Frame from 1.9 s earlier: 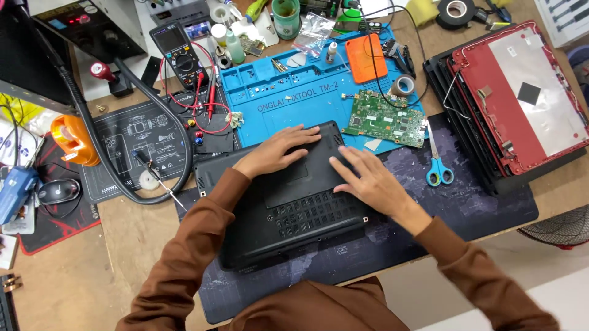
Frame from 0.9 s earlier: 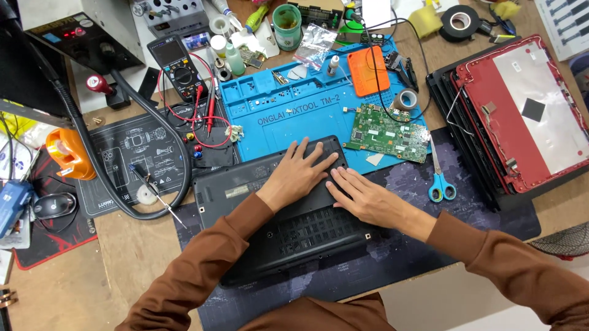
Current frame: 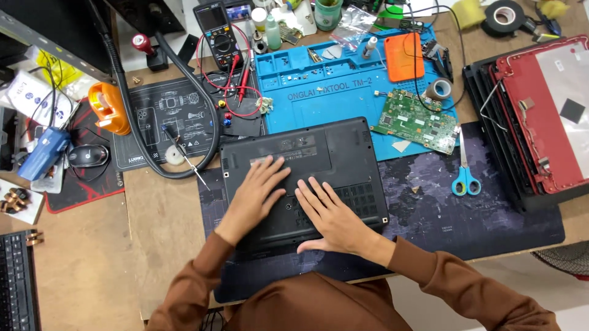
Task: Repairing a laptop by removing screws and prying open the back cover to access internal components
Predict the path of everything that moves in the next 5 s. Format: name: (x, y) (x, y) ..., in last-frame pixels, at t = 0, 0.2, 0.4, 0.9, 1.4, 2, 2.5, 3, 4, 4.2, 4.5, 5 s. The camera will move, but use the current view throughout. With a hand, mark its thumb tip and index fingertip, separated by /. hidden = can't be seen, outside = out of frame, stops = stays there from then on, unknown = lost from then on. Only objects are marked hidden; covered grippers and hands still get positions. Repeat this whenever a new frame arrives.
left hand: (285, 192)/(291, 169) (286, 205)/(291, 188) (285, 210)/(291, 191) (319, 195)/(316, 175) (337, 183)/(337, 156) (338, 186)/(330, 166) (335, 184)/(328, 164) (333, 179)/(327, 160) (335, 181)/(331, 165) (335, 183)/(331, 167) (331, 185)/(327, 167) (323, 195)/(319, 170)
right hand: (296, 253)/(295, 192) (297, 252)/(295, 192) (297, 245)/(294, 193) (318, 239)/(321, 190) (335, 235)/(346, 183) (328, 239)/(345, 182) (331, 178)/(330, 151) (332, 152)/(351, 114) (330, 155)/(344, 121) (329, 155)/(346, 119) (333, 159)/(334, 136) (325, 195)/(323, 172)

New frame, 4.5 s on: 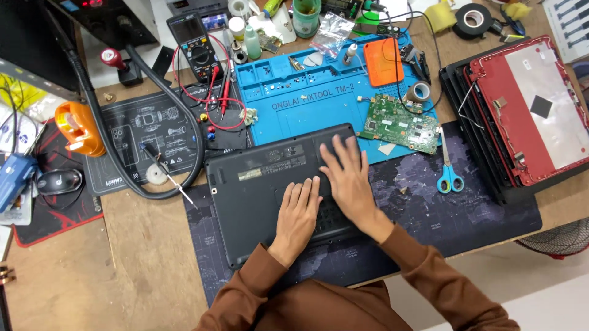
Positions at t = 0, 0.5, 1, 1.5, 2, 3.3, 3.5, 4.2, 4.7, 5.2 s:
left hand: (322, 196)/(317, 178) (315, 206)/(310, 182) (315, 209)/(311, 183) (295, 212)/(281, 191) (291, 214)/(281, 192) (339, 209)/(345, 188) (335, 209)/(344, 189) (332, 206)/(338, 187) (332, 204)/(334, 182) (329, 201)/(325, 177)
right hand: (322, 169)/(322, 146) (317, 206)/(313, 183) (316, 199)/(314, 181) (305, 209)/(303, 188) (293, 208)/(292, 188) (345, 211)/(348, 190) (345, 208)/(347, 188) (345, 212)/(341, 190) (338, 204)/(337, 181) (341, 207)/(358, 180)

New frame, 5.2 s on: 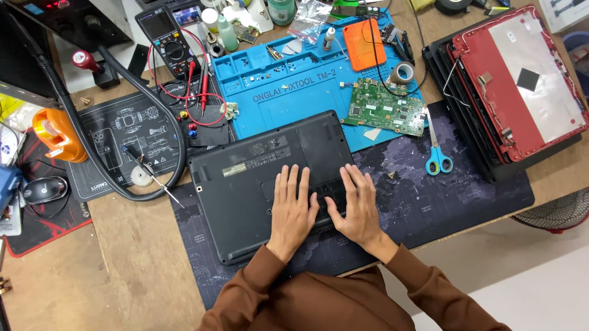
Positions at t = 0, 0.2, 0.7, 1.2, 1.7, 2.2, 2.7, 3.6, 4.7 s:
black screwdriver with blue cap: (152, 176) (152, 176) (152, 176) (152, 176) (152, 176) (152, 176) (152, 176) (152, 176) (254, 145)
left hand: (314, 193)/(307, 169) (315, 195)/(314, 173) (318, 193)/(320, 170) (320, 190)/(320, 163) (315, 155)/(313, 127) (306, 125)/(302, 128) (306, 130)/(302, 120) (171, 190)/(168, 189) (223, 164)/(228, 161)
right hand: (326, 198)/(341, 170) (324, 197)/(327, 171) (324, 194)/(322, 170) (324, 194)/(321, 167) (316, 163)/(314, 134) (310, 132)/(310, 112) (309, 132)/(309, 114) (216, 182)/(204, 172) (258, 137)/(248, 140)

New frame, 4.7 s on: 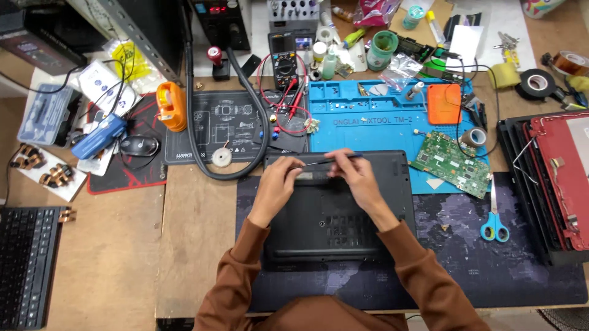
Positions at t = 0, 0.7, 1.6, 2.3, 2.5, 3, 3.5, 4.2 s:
black screwdriver with blue cap: (329, 161) (372, 149) (371, 152) (377, 186) (378, 187) (385, 186) (427, 192) (450, 211)
tiny screw: hidden hidden (319, 105) (329, 201) (330, 203) (334, 204) (370, 206) (422, 213)
left hand: (301, 168)/(305, 167) (319, 94)/(320, 90) (327, 120)/(324, 119) (325, 200)/(331, 196) (324, 204)/(331, 200) (325, 205)/(335, 202) (364, 208)/(373, 202) (399, 225)/(411, 200)
right hand: (338, 154)/(327, 155) (384, 151)/(375, 146) (382, 156)/(377, 150) (397, 180)/(400, 173) (398, 181)/(402, 174) (404, 180)/(408, 172) (444, 189)/(471, 173) (454, 213)/(480, 210)

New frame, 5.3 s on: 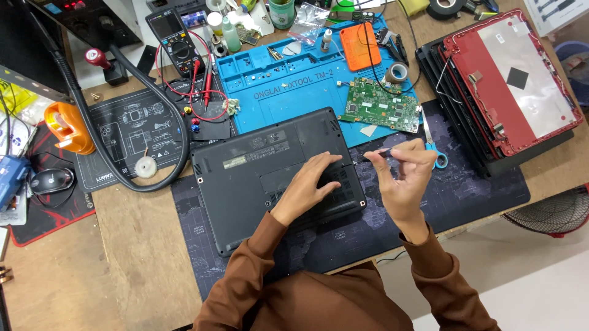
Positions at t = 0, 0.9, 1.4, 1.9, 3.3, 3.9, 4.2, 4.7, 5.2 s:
black screwdriver with blue cap: (376, 154) (377, 154) (376, 159) (371, 161) (364, 161) (331, 138) (300, 128) (299, 123) (299, 122)
left hand: (340, 186)/(341, 159) (341, 181)/(343, 159) (342, 181)/(343, 167) (341, 180)/(344, 166) (341, 183)/(343, 166) (336, 181)/(338, 166) (294, 151)/(298, 141) (230, 81)/(232, 80) (229, 65)/(225, 66)
right hand: (376, 155)/(398, 151) (377, 154)/(391, 150) (364, 161)/(383, 155) (372, 161)/(386, 158) (364, 161)/(372, 157) (330, 141)/(345, 109) (302, 131)/(299, 124) (296, 127)/(298, 121) (295, 123)/(297, 118)

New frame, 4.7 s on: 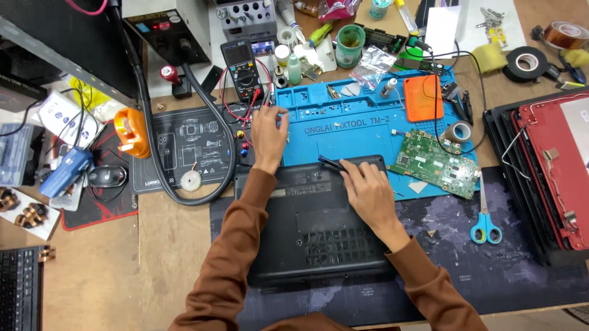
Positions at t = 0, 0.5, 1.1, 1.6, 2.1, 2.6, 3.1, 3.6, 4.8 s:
black screwdriver with blue cap: (346, 170) (346, 169) (346, 171) (367, 217) (336, 222) (336, 222) (320, 230) (303, 241) (298, 241)
tiny screw: hidden hidden (286, 124) (301, 219) (291, 225) (291, 232) (298, 239) hidden hidden
left hand: (285, 115)/(286, 113) (286, 96)/(282, 97) (289, 126)/(290, 127) (298, 220)/(300, 218) (286, 225)/(287, 221) (289, 229)/(291, 225) (298, 236)/(299, 223) (283, 235)/(291, 219) (301, 240)/(301, 238)
right hand: (343, 174)/(345, 167) (342, 170)/(345, 164) (342, 174)/(343, 165) (370, 217)/(378, 214) (343, 222)/(351, 211) (343, 222)/(349, 210) (321, 233)/(343, 207) (301, 246)/(309, 238) (291, 254)/(296, 251)

